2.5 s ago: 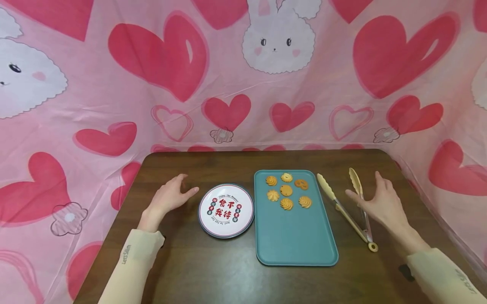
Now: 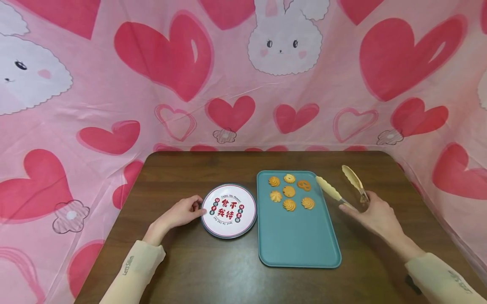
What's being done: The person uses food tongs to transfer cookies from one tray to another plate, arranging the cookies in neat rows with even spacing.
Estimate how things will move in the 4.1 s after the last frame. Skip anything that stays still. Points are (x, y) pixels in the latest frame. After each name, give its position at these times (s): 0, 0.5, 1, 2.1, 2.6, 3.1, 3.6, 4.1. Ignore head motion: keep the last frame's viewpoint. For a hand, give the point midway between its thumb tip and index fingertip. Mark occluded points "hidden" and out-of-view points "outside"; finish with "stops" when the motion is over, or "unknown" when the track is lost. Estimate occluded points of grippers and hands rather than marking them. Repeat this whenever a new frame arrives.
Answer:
yellow-tipped metal tongs: (355, 203) (353, 194) (345, 191) (340, 194) (340, 194) (341, 193) (339, 189) (316, 185)
brown pretzel-shaped cookie: (304, 186) (304, 186) (304, 186) (304, 186) (304, 184) (304, 184) (300, 179) (278, 178)
right hand: (357, 201) (353, 192) (343, 190) (334, 194) (334, 194) (336, 194) (332, 189) (309, 187)

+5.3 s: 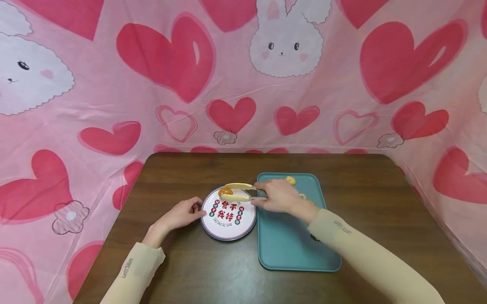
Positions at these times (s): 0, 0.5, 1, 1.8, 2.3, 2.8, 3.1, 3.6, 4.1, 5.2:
yellow-tipped metal tongs: (261, 193) (253, 199) (252, 200) (251, 200) (253, 198) (271, 191) (287, 189) (312, 193) (332, 204) (345, 216)
brown pretzel-shaped cookie: (225, 193) (218, 197) stops
right hand: (253, 196) (244, 201) (242, 202) (242, 203) (244, 200) (263, 193) (278, 191) (304, 194) (327, 204) (340, 215)

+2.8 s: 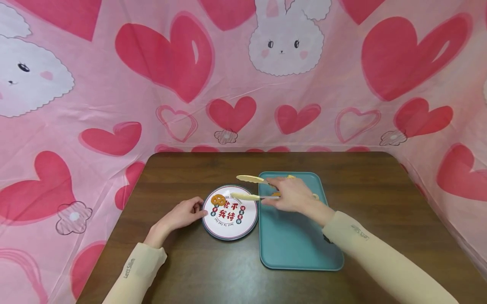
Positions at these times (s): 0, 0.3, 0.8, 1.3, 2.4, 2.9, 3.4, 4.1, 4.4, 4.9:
yellow-tipped metal tongs: (272, 190) (288, 189) (313, 192) (334, 202) (346, 215) (347, 215) (347, 215) (346, 212) (343, 207) (333, 200)
golden swirl cookie: (310, 204) (310, 204) (310, 204) (310, 204) (310, 204) (309, 203) (310, 203) (309, 199) (305, 196) (295, 192)
right hand: (264, 192) (279, 190) (305, 193) (329, 203) (342, 214) (343, 214) (343, 214) (341, 211) (337, 207) (328, 202)

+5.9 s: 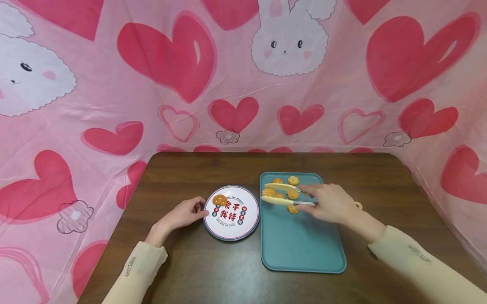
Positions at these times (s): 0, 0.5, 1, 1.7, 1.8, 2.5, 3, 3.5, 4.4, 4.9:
yellow-tipped metal tongs: (305, 197) (291, 197) (276, 201) (258, 209) (256, 209) (251, 214) (249, 213) (248, 214) (259, 203) (281, 188)
golden swirl cookie: (269, 193) (254, 194) (240, 200) (224, 211) (222, 211) (217, 215) stops
right hand: (298, 200) (283, 199) (268, 205) (250, 214) (249, 214) (242, 217) (241, 217) (241, 218) (250, 206) (274, 190)

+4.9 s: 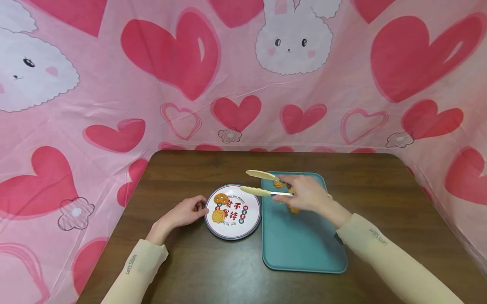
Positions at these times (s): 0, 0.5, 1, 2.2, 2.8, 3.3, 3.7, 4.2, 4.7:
yellow-tipped metal tongs: (283, 187) (304, 182) (318, 184) (328, 189) (328, 190) (327, 190) (328, 189) (325, 185) (311, 184)
pale yellow ring cookie: (295, 180) (295, 180) (295, 180) (295, 180) (295, 180) (295, 180) (295, 179) (291, 175) (275, 176)
right hand: (276, 189) (299, 182) (314, 183) (325, 188) (324, 188) (324, 188) (324, 188) (321, 185) (306, 185)

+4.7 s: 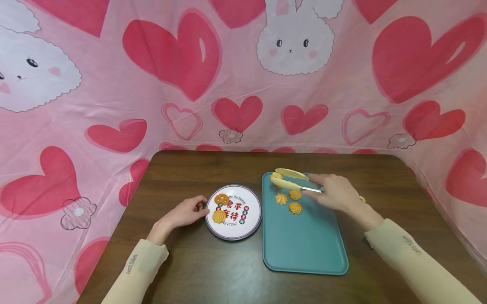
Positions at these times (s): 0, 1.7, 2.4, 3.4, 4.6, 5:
yellow-tipped metal tongs: (312, 185) (273, 194) (271, 195) (271, 195) (297, 186) (309, 188)
pale yellow ring cookie: (276, 177) (241, 192) stops
right hand: (307, 186) (267, 197) (264, 198) (264, 198) (290, 187) (303, 189)

